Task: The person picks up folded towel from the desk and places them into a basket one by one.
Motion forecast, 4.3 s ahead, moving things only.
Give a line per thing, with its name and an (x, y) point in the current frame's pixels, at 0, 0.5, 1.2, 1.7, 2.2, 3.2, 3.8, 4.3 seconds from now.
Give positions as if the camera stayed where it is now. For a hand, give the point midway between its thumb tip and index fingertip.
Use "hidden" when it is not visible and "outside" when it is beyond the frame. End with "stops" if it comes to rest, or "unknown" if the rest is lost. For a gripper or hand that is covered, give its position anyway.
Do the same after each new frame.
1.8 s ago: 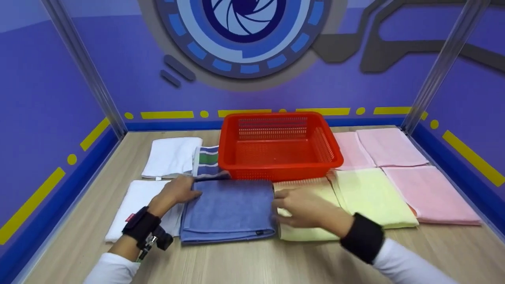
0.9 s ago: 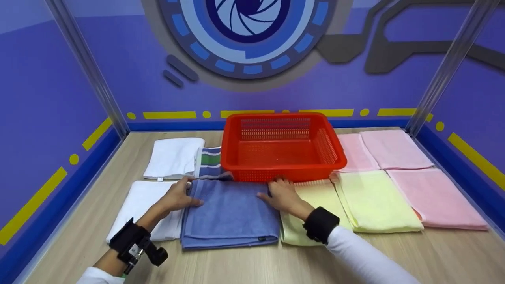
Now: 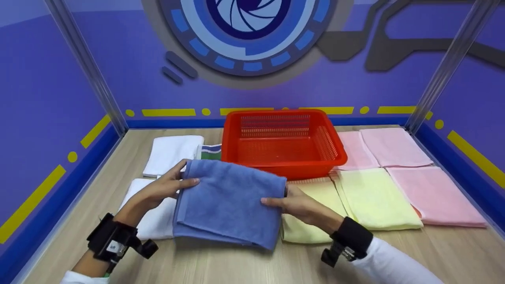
folded blue towel: (230, 204) (268, 140) (271, 119) (273, 127) (272, 144) (273, 148) stops
folded yellow towel: (316, 201) (316, 201) (316, 201) (316, 201) (316, 201) (316, 201) (316, 201) (308, 216)
left hand: (203, 173) (225, 129) (244, 112) (249, 120) (253, 135) (257, 136) (269, 194) (281, 208)
right hand: (264, 194) (300, 127) (300, 115) (301, 126) (296, 141) (304, 140) (334, 187) (328, 213)

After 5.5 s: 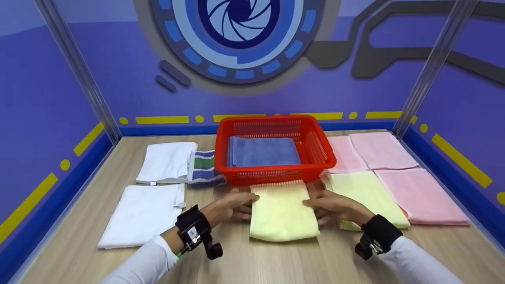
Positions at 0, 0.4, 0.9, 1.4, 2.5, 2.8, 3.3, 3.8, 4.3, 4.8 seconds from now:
folded yellow towel: (283, 211) (282, 212) (286, 211) (292, 195) (284, 123) (290, 135) (291, 146) stops
left hand: (263, 203) (265, 207) (267, 203) (269, 189) (265, 120) (273, 134) (276, 144) (276, 142) (269, 173) (251, 208)
right hand: (306, 209) (307, 211) (310, 210) (315, 189) (310, 124) (317, 132) (314, 139) (321, 133) (370, 171) (368, 198)

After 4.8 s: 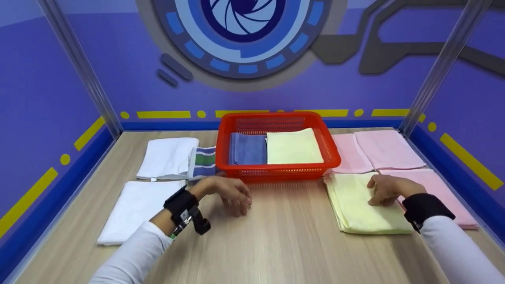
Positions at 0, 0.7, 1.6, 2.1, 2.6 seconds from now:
folded yellow towel: (368, 204) hidden (298, 215) (290, 214) (285, 213)
left hand: (253, 208) (264, 214) (281, 204) (270, 207) (267, 205)

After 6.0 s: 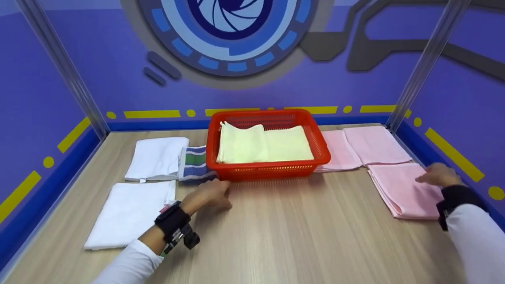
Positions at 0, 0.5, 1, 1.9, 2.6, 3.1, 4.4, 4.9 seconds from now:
folded pink towel: (410, 190) (406, 197) (403, 203) (341, 214) (279, 211) (269, 210) (277, 210) hidden

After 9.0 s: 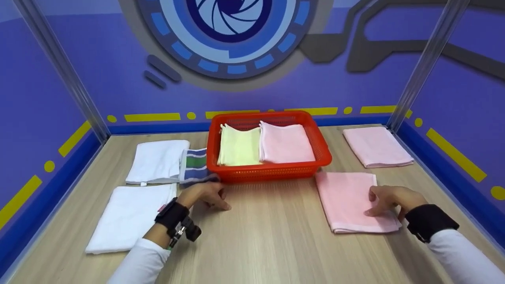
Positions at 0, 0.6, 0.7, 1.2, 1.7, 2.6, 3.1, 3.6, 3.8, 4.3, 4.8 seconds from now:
folded pink towel: (355, 203) (355, 205) (353, 206) (309, 209) (272, 210) (271, 211) (271, 210) (273, 204) (273, 186) (254, 121) hidden
left hand: (229, 207) (229, 207) (229, 207) (229, 207) (228, 206) (250, 207) (252, 206) (252, 195) (247, 179) (233, 119) unknown
right hand: (372, 210) (369, 205) (366, 206) (322, 210) (287, 207) (296, 208) (294, 207) (295, 191) (298, 173) (278, 118) unknown

